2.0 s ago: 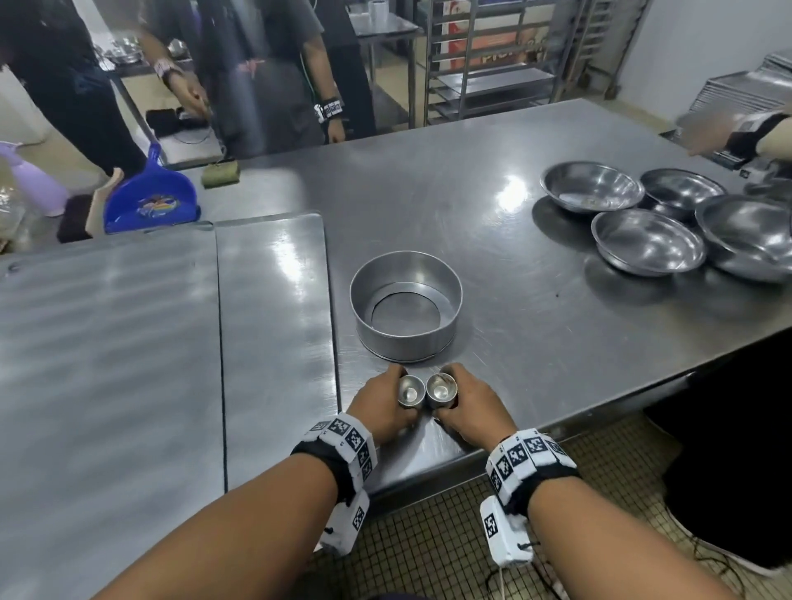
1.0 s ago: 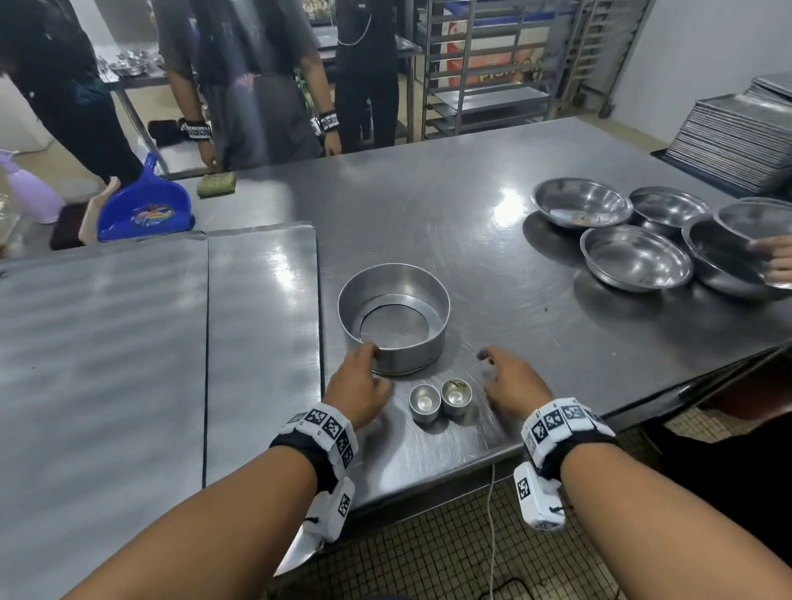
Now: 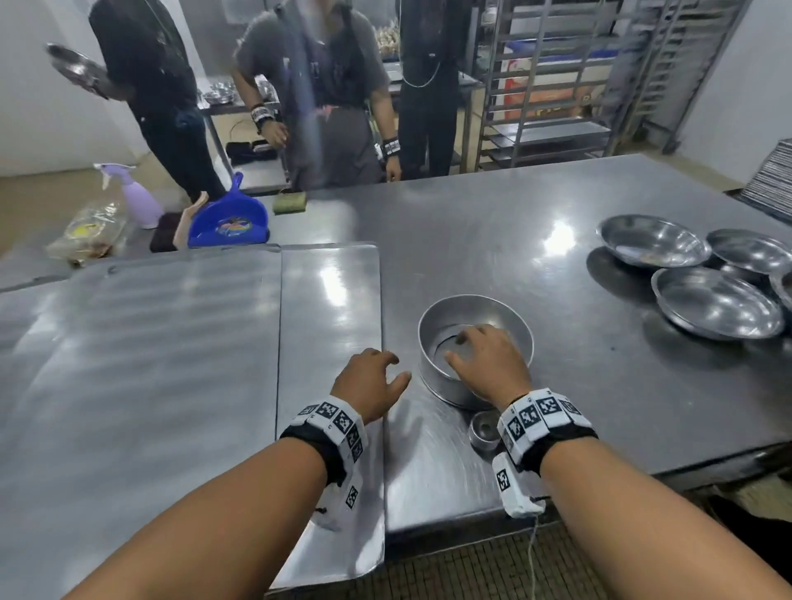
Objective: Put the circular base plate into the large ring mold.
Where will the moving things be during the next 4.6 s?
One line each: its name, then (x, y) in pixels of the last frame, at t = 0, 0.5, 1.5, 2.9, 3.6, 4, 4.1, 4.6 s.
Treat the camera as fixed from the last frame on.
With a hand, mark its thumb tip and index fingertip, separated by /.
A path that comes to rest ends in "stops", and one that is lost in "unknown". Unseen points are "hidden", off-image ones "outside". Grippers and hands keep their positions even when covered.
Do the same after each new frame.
circular metal base plate: hidden outside outside outside outside outside outside (270, 331)
stack of flat metal trays: (148, 384) (148, 384) (204, 392) (304, 329) stops
left hand: (409, 371)/(396, 358) (153, 421)/(146, 414) (75, 406)/(68, 401) outside outside outside outside (219, 326)/(219, 303)
right hand: (448, 352)/(458, 344) (258, 382)/(275, 367) (262, 377)/(302, 360) outside/(29, 408) outside outside (18, 362)/(37, 341) (309, 319)/(323, 292)

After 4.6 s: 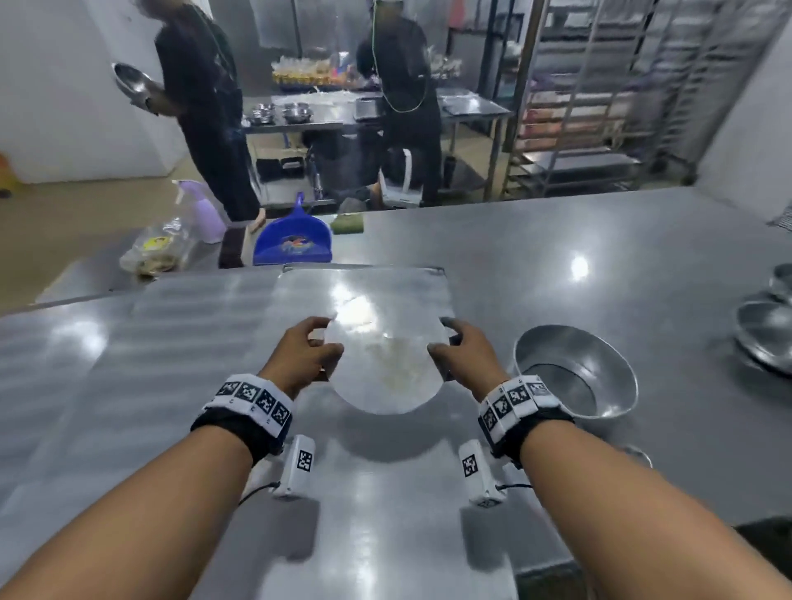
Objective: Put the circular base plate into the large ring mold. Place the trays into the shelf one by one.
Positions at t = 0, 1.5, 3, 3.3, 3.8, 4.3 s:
circular metal base plate: (386, 356) (571, 372) (567, 389) stops
stack of flat metal trays: (371, 433) (371, 433) (371, 433) (357, 398) (338, 404) (350, 388)
left hand: (339, 350)/(336, 326) (534, 353)/(529, 339) (353, 410)/(334, 396) (264, 422)/(243, 413) (264, 408)/(236, 402) (268, 402)/(244, 392)
right hand: (428, 346)/(435, 319) (639, 377)/(623, 365) (462, 372)/(458, 370) (452, 399)/(462, 382) (446, 408)/(470, 412) (457, 405)/(472, 400)

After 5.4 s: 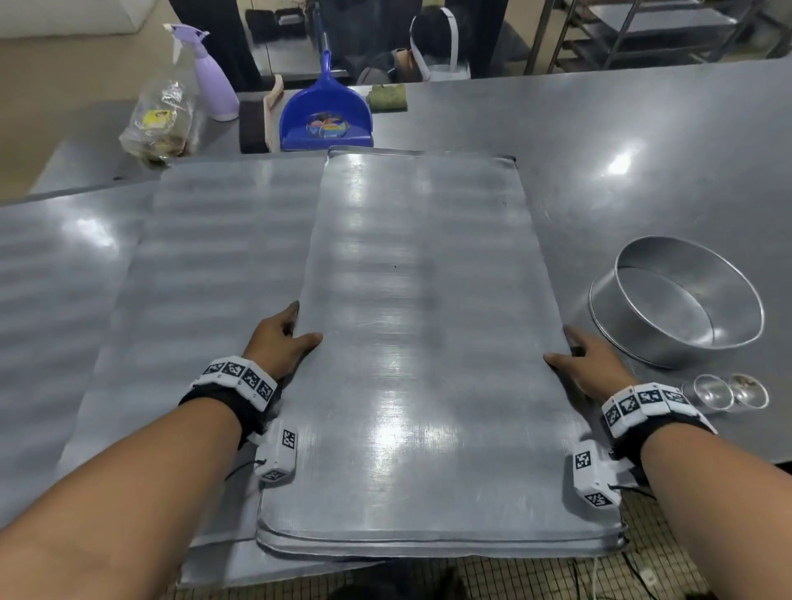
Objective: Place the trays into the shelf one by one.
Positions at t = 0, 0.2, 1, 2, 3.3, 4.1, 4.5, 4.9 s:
stack of flat metal trays: (429, 334) (431, 339) (459, 399) (422, 379) hidden hidden hidden hidden
left hand: (323, 337)/(299, 308) (322, 340)/(313, 314) (294, 452)/(285, 400) (264, 400)/(239, 394) unknown
right hand: (547, 359)/(550, 336) (544, 360)/(547, 337) (574, 456)/(579, 415) (564, 371)/(571, 372) outside unknown

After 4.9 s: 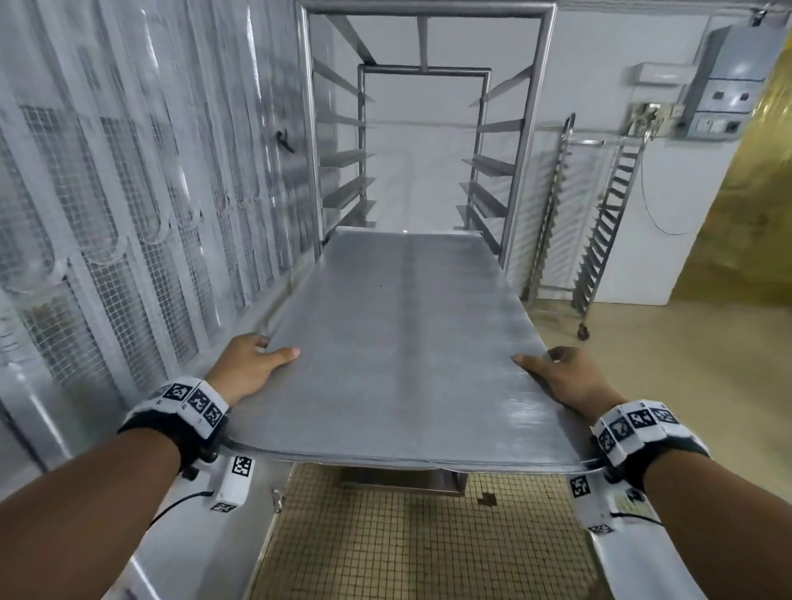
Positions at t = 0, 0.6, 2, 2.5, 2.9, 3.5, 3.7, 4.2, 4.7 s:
stack of flat metal trays: (408, 336) (408, 290) (410, 243) (404, 232) (403, 231) (402, 221) (404, 218) (410, 212) (410, 211)
left hand: (299, 349)/(284, 354) (326, 304)/(309, 301) (342, 252)/(326, 252) (381, 274)/(375, 269) (384, 276)/(377, 272) (380, 259)/(376, 259) (383, 255)/(378, 253) (389, 245)/(384, 244) (403, 267)/(394, 238)
right hand: (516, 355)/(539, 377) (487, 309)/(501, 321) (471, 253)/(488, 259) (427, 271)/(441, 274) (421, 276)/(432, 277) (424, 259)/(425, 257) (425, 254)/(426, 253) (428, 245)/(428, 247) (432, 256)/(435, 245)

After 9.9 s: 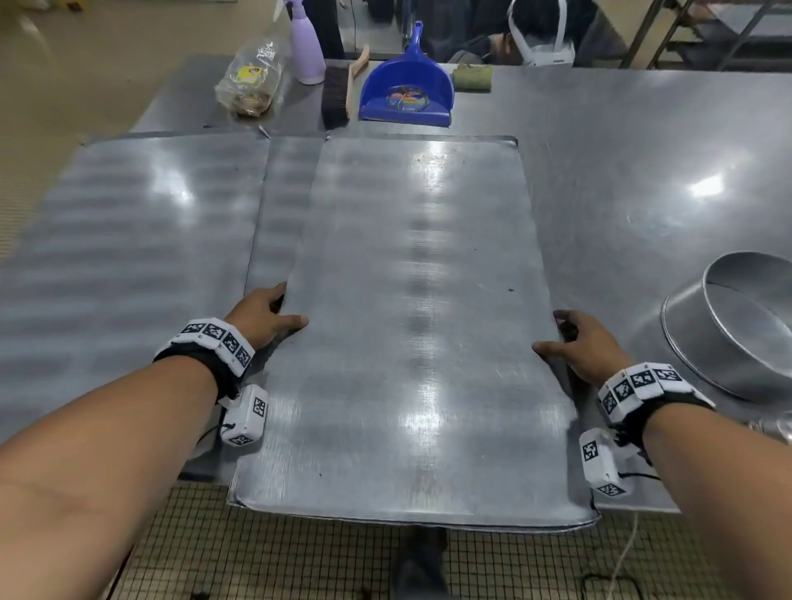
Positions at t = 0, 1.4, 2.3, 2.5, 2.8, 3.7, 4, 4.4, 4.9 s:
stack of flat metal trays: (418, 315) (409, 339) (391, 407) (390, 409) (399, 401) (459, 420) (470, 407) (465, 400) (426, 374)
left hand: (307, 322)/(305, 296) (278, 429)/(267, 409) (248, 530)/(210, 483) (244, 512)/(215, 490) (243, 489)/(231, 472) (281, 540)/(261, 504) (291, 507)/(292, 504) (306, 463)/(297, 456) (272, 420)/(258, 416)
right hand: (533, 348)/(555, 317) (537, 466)/(579, 449) (531, 568)/(570, 511) (544, 518)/(570, 498) (558, 501)/(574, 479) (641, 478)/(641, 449) (644, 436)/(643, 428) (628, 410)/(619, 416) (597, 392)/(596, 402)

